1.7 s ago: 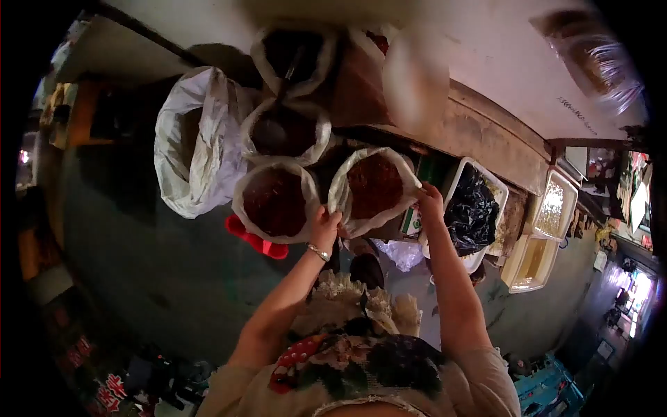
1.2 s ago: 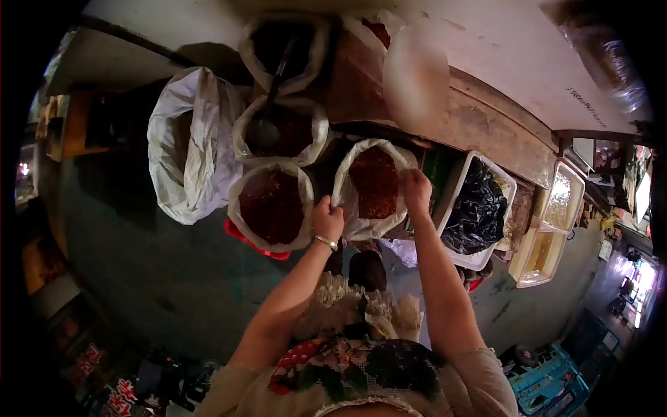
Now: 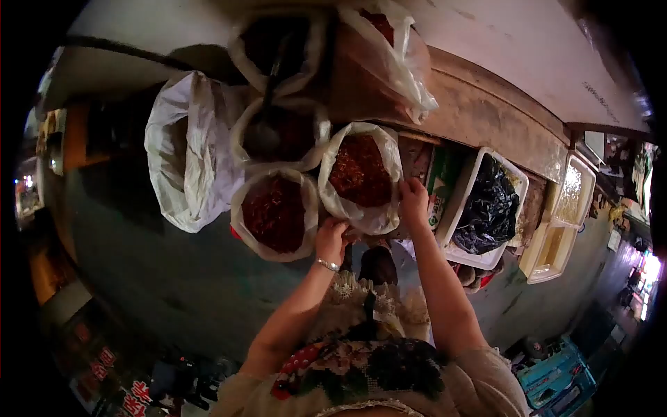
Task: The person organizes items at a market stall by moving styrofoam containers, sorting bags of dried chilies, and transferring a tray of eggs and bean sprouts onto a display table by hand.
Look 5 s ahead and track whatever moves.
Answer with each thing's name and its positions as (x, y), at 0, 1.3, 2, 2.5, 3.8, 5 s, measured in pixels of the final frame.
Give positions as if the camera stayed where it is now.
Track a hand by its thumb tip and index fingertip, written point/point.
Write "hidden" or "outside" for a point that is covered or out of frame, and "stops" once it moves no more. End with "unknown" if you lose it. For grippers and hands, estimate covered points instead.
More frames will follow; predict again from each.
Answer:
plastic bag of fine chili powder: (382, 50) (384, 39) (384, 56) (383, 57) (392, 62) (388, 67)
left hand: (342, 224)/(345, 214) (372, 50)/(367, 53) (311, 67)/(322, 63) (334, 24)/(332, 26) (361, 88)/(354, 92) (333, 96)/(344, 92)
right hand: (401, 184)/(403, 181) (408, 41)/(413, 46) (448, 58)/(436, 54) (412, 19)/(412, 18) (447, 72)/(440, 80) (455, 86)/(445, 81)

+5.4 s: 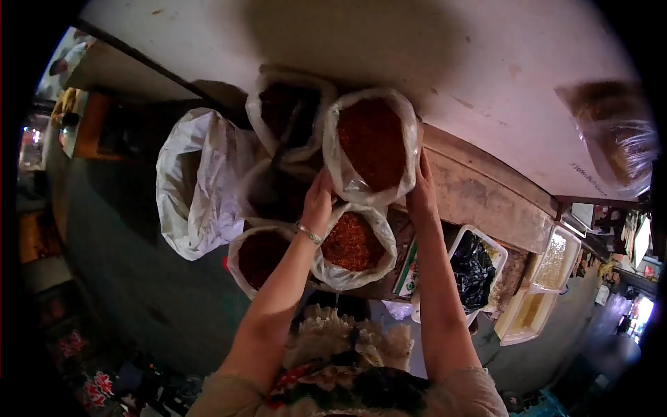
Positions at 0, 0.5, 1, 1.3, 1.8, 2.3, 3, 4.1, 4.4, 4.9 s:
left hand: (328, 174)/(330, 167) (332, 190)/(328, 178) (305, 343)/(313, 329) (319, 370)/(324, 361) (421, 413)/(420, 408) (445, 399)/(441, 391) (523, 378)/(521, 375) (579, 325)/(578, 323) (567, 325)/(566, 323) (586, 294)/(584, 292)
right hand: (416, 157)/(416, 144) (426, 168)/(422, 161) (396, 358)/(394, 354) (384, 395)/(384, 391) outside outside outside (538, 378)/(538, 378) (572, 353)/(573, 353) (604, 303)/(603, 301)

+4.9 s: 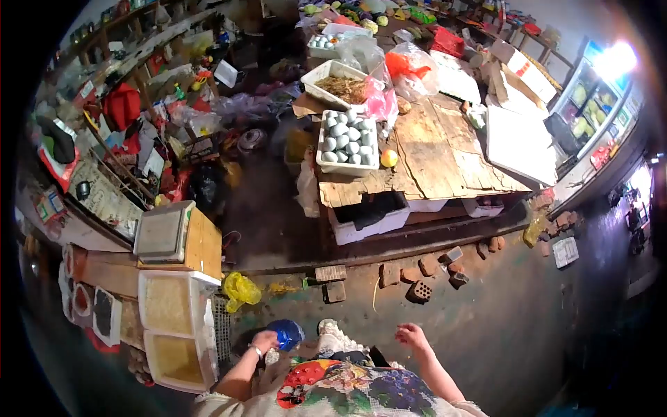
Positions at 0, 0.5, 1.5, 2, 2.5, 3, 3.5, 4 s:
white tray of whole duck eggs: (347, 140) (347, 140) (348, 148) (340, 228) (304, 376) outside outside outside
left hand: (274, 336)/(276, 333) (281, 245)/(283, 244) (325, 139)/(322, 144) (313, 239)/(315, 244) (297, 411)/(301, 408) outside outside unknown
right hand: (402, 330)/(401, 327) (399, 202)/(396, 201) (375, 132)/(371, 134) (360, 189)/(354, 192) (306, 345)/(302, 348) (228, 399)/(227, 398) outside outside

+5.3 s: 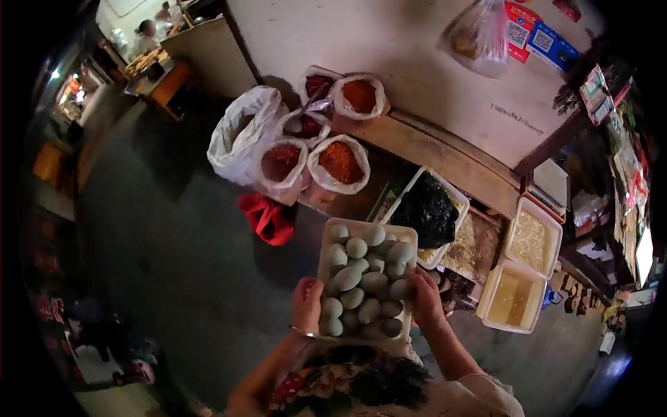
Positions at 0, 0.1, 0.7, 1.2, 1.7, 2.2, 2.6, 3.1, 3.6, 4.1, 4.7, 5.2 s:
white tray of whole duck eggs: (367, 281) (371, 255) (407, 149) (407, 127) stops
left hand: (318, 281)/(319, 284) (328, 249)/(329, 252) (376, 139)/(376, 141) (375, 127)/(380, 123) (369, 132)/(371, 122) (272, 236)/(277, 232) (262, 259)/(269, 254) (357, 323)/(361, 320) (416, 349)/(416, 342) (498, 344)/(498, 342) (524, 362)/(522, 358) (570, 333)/(568, 331)
right hand: (414, 273)/(407, 266) (417, 251)/(411, 244) (440, 146)/(435, 144) (435, 125)/(433, 125) (439, 129)/(437, 131) (381, 249)/(381, 248) (348, 359)/(349, 356) outside/(354, 415) outside outside outside (554, 396)/(553, 394)

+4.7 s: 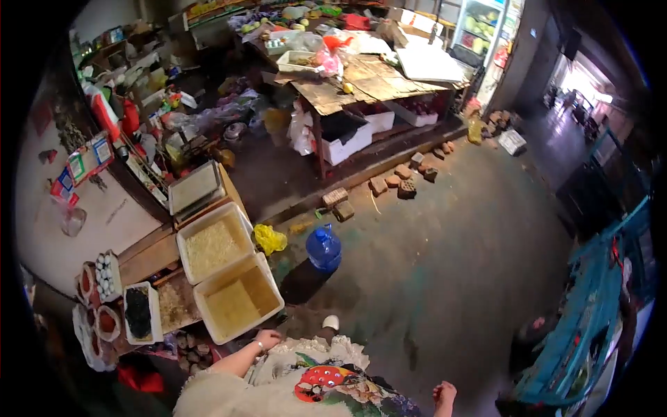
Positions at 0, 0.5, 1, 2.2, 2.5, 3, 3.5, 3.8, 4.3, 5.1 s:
left hand: (280, 340)/(280, 337) (321, 257)/(322, 256) (321, 256)/(320, 254) (280, 179)/(280, 184) (258, 141)/(258, 145) (225, 139)/(226, 141) (222, 97)/(223, 98) (246, 73)/(248, 74) (261, 48)/(263, 49) (266, 43)/(265, 44)
right hand: (440, 385)/(441, 382) (427, 303)/(424, 302) (451, 221)/(451, 220) (306, 117)/(304, 120) (289, 98)/(289, 101) (268, 86)/(268, 88) (270, 79)/(270, 82) (273, 69)/(273, 71) (274, 70)/(275, 72) (263, 65)/(264, 67)

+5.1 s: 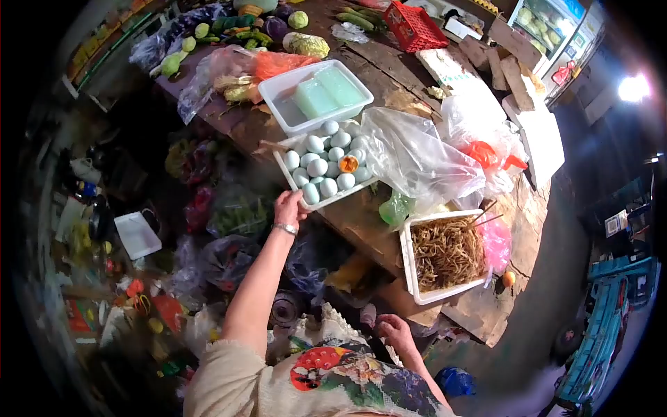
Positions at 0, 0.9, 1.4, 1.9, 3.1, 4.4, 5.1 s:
white tray of duck eggs with one showing yolk: (327, 163) (313, 207) (309, 237) (381, 335) outside outside (548, 401)
left hand: (300, 190)/(300, 195) (268, 231)/(267, 228) (261, 252)/(262, 251) (328, 340)/(322, 345) (496, 401)/(493, 403) (545, 403)/(543, 402) (564, 388)/(562, 387)
right hand: (383, 324)/(380, 319) (362, 176)/(359, 180) (369, 217)/(362, 217) (445, 331)/(439, 327) outside outside outside

